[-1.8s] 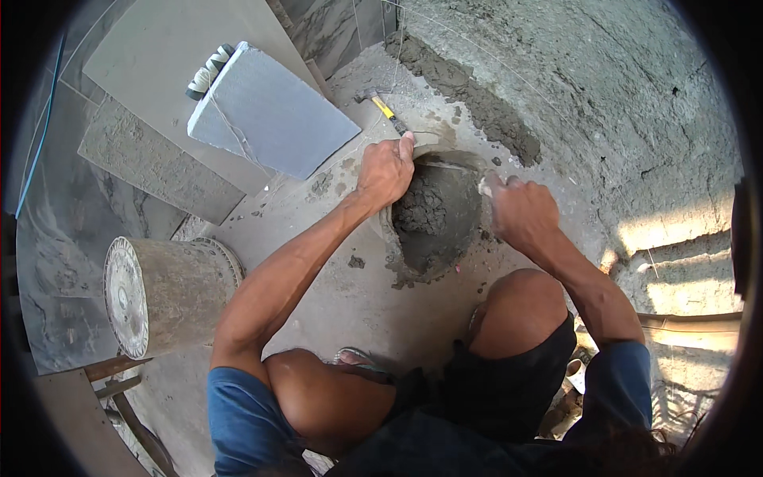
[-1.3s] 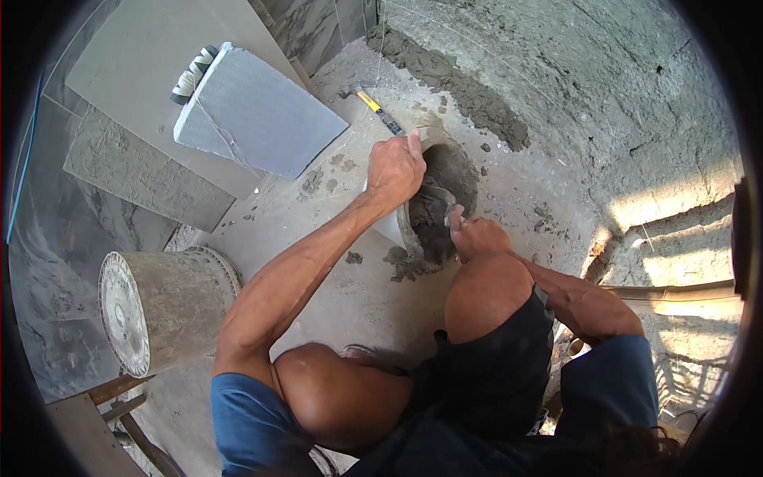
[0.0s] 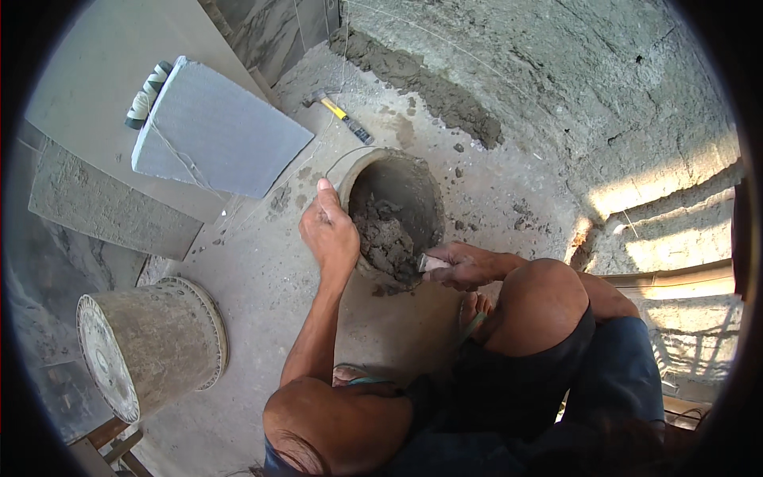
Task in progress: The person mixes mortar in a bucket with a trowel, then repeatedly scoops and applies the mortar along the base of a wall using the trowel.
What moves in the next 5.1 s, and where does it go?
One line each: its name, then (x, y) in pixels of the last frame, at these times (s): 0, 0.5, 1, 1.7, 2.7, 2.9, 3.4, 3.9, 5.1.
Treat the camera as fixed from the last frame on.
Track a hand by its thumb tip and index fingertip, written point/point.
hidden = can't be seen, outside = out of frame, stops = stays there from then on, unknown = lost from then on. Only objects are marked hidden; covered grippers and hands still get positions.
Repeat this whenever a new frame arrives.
mortar bucket with wire handle: (387, 217) (378, 207) (376, 203) (375, 203) (416, 231) (409, 231) (401, 238) (371, 227) (323, 232)
masonry trowel: (408, 254) (487, 171) (522, 156) (557, 187) (447, 225) (446, 223) (414, 268) (389, 260) (568, 207)
left hand: (322, 181)/(337, 215) (297, 167)/(305, 200) (304, 155)/(308, 191) (292, 161)/(299, 199) (409, 206)/(406, 231) (407, 220)/(407, 243) (364, 217)/(369, 248) (284, 216)/(307, 242) (238, 258)/(262, 258)
right hand: (429, 277)/(435, 281) (519, 208)/(510, 206) (530, 178)/(530, 164) (555, 212)/(558, 204) (475, 244)/(467, 217) (465, 245)/(465, 229) (429, 286)/(422, 275) (432, 285)/(429, 287) (562, 237)/(569, 226)

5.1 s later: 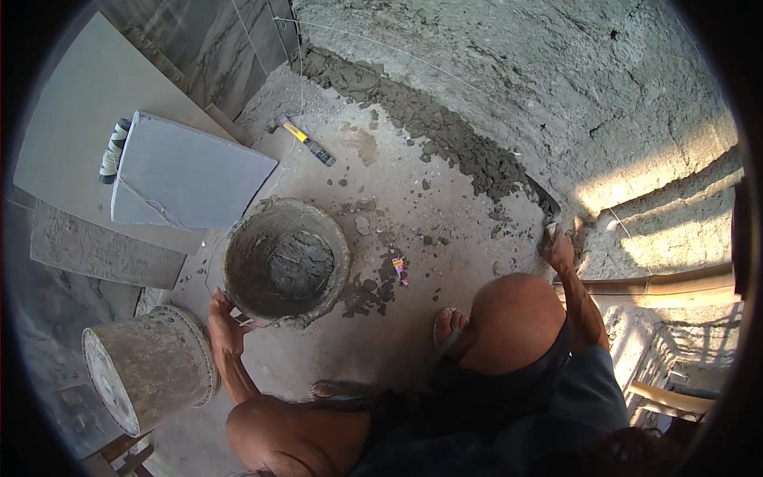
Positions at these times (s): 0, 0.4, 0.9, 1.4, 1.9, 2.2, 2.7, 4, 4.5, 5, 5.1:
mortar bucket with wire handle: (286, 262) (275, 267) (234, 321) (229, 379) stops
masonry trowel: (547, 209) (533, 204) (489, 239) (469, 231) (306, 208) (337, 220) outside hidden outside outside outside
left hand: (208, 294)/(233, 291) (242, 313)/(240, 311) (256, 360)/(253, 362) (339, 476)/(348, 474) outside/(570, 468) outside/(609, 454) outside outside outside outside outside
right hand: (543, 241)/(550, 229) (542, 227)/(547, 224) (524, 236)/(527, 227) (516, 250)/(526, 249) (405, 234)/(393, 217) (442, 216)/(408, 195) outside unknown

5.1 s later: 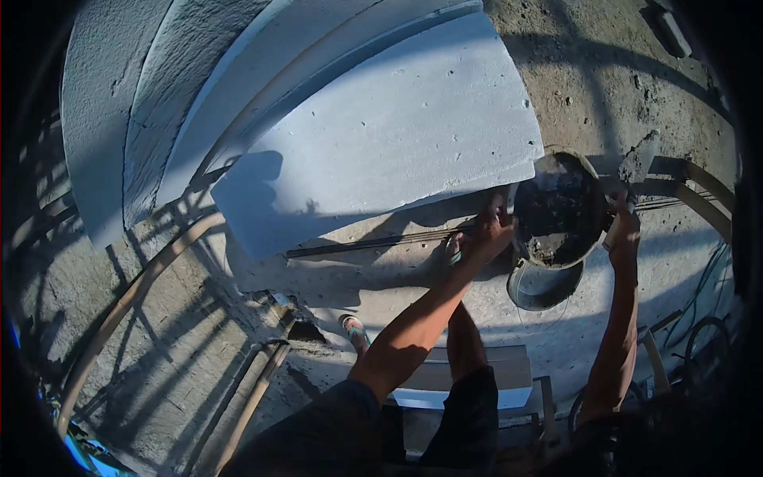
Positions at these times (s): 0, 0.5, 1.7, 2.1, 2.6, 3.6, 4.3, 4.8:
white-rimmed mortar bucket: (558, 210) (463, 323) (295, 430) (311, 427) (329, 414) (341, 407) stops
masonry trowel: (635, 169) (598, 303) (260, 409) (284, 408) (304, 404) (326, 407) (331, 407) (339, 399)
left hand: (513, 218)/(504, 204) (426, 327)/(411, 314) (311, 430)/(318, 428) (328, 428)/(332, 428) (344, 413)/(347, 412) (353, 405)/(353, 404) stops
right hand: (624, 196)/(611, 194) (588, 326)/(574, 312) (264, 414)/(270, 409) (288, 412)/(291, 408) (309, 407)/(311, 401) (317, 405)/(317, 406) (324, 405)/(324, 406) (336, 398)/(332, 394)

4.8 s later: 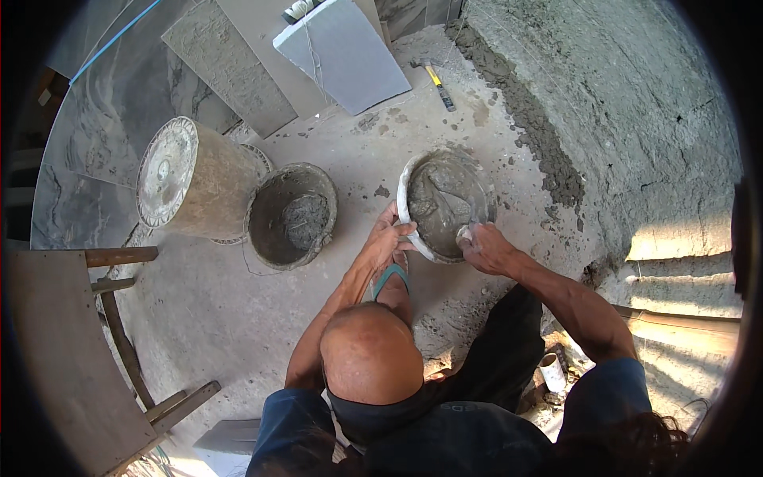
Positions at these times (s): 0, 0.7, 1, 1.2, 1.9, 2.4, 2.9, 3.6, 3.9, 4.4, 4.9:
masonry trowel: (453, 217) (443, 230) (485, 221) (548, 197) (584, 200) (500, 186) (456, 211) (476, 206) (477, 209) (473, 210) (453, 237)
left hand: (416, 227)/(415, 208) (404, 231)/(403, 218) (398, 232)/(400, 218) (398, 234)/(398, 221) (410, 238)/(405, 224) (420, 248)/(416, 228) (428, 245)/(421, 223) (427, 259)/(420, 223) (429, 258)/(424, 223) (429, 256)/(426, 222) (424, 259)/(419, 223)
right hand: (462, 243)/(473, 249) (460, 249)/(467, 266) (508, 242)/(504, 256) (557, 225)/(551, 230) (582, 230)/(588, 218) (526, 221)/(528, 205) (488, 232)/(481, 211) (489, 218)/(494, 208) (486, 222)/(493, 212) (490, 229)/(495, 216) (464, 253)/(473, 259)

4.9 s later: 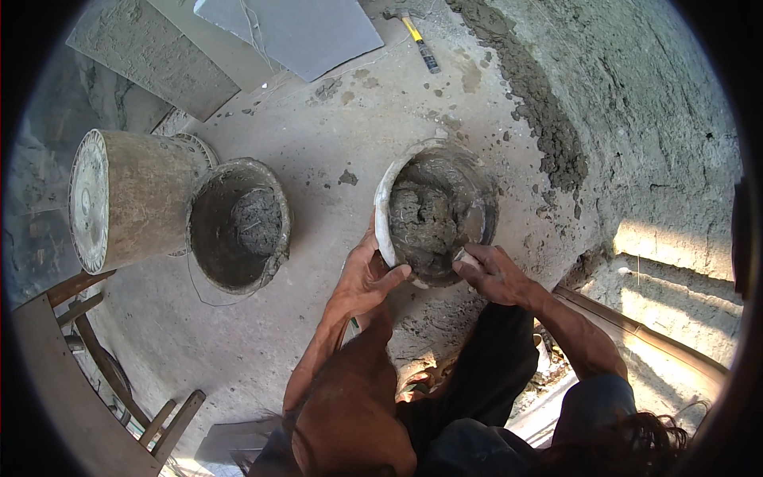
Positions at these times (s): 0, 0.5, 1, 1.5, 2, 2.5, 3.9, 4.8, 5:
white-rimmed mortar bucket: (435, 213) (432, 211) (426, 211) (425, 210) (443, 215) (437, 216) (425, 209) (448, 213) (456, 219)
masonry trowel: (441, 242) (503, 232) (599, 195) (599, 218) (489, 192) (459, 242) (604, 222) (516, 202) (489, 189)
left hand: (406, 272)/(397, 223) (397, 263)/(388, 234) (392, 263)/(384, 232) (402, 262)/(392, 231) (412, 273)/(400, 228) (417, 272)/(401, 222) (376, 252)/(381, 230) (405, 257)/(410, 229) (414, 261)/(424, 224)
right hand: (456, 266)/(466, 268) (527, 261)/(522, 275) (598, 224)/(606, 216) (591, 246)/(597, 240) (511, 244)/(520, 232) (467, 267)/(472, 259) (603, 245)/(610, 233) (524, 253)/(536, 231) (501, 233)/(502, 203)

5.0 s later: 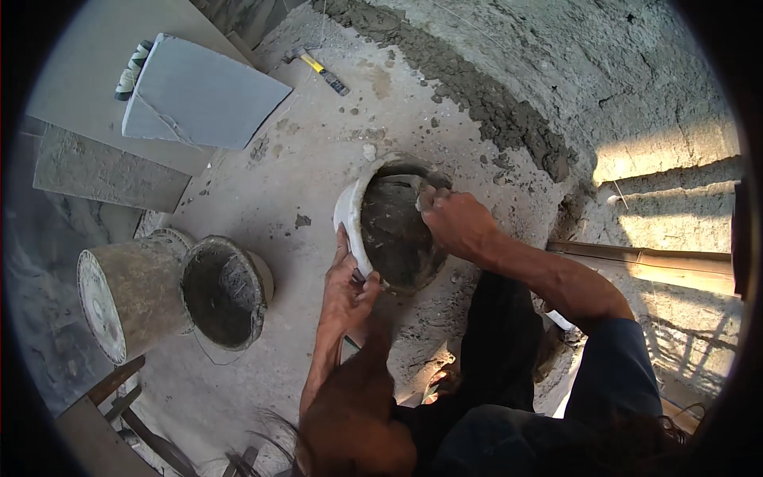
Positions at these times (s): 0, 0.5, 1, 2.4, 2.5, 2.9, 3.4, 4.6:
white-rimmed mortar bucket: (393, 224) (383, 230) (383, 230) (374, 229) (366, 231) (369, 224) (389, 221) (380, 228)
masonry trowel: (412, 185) (417, 206) (423, 203) (481, 230) (529, 207) (586, 178) (513, 184) (413, 249)
left hand: (368, 277)/(364, 240) (363, 288)/(358, 255) (366, 283)/(370, 254) (343, 287)/(342, 270) (339, 287)/(337, 272) (338, 279)/(337, 264) (360, 274)/(355, 243) (364, 285)/(362, 260)
right hand: (441, 221)/(432, 192) (450, 244)/(447, 210) (437, 225)/(447, 211) (510, 254)/(506, 266) (552, 235)/(547, 242) (587, 208)/(593, 204) (532, 227)/(537, 218) (445, 278)/(447, 261)

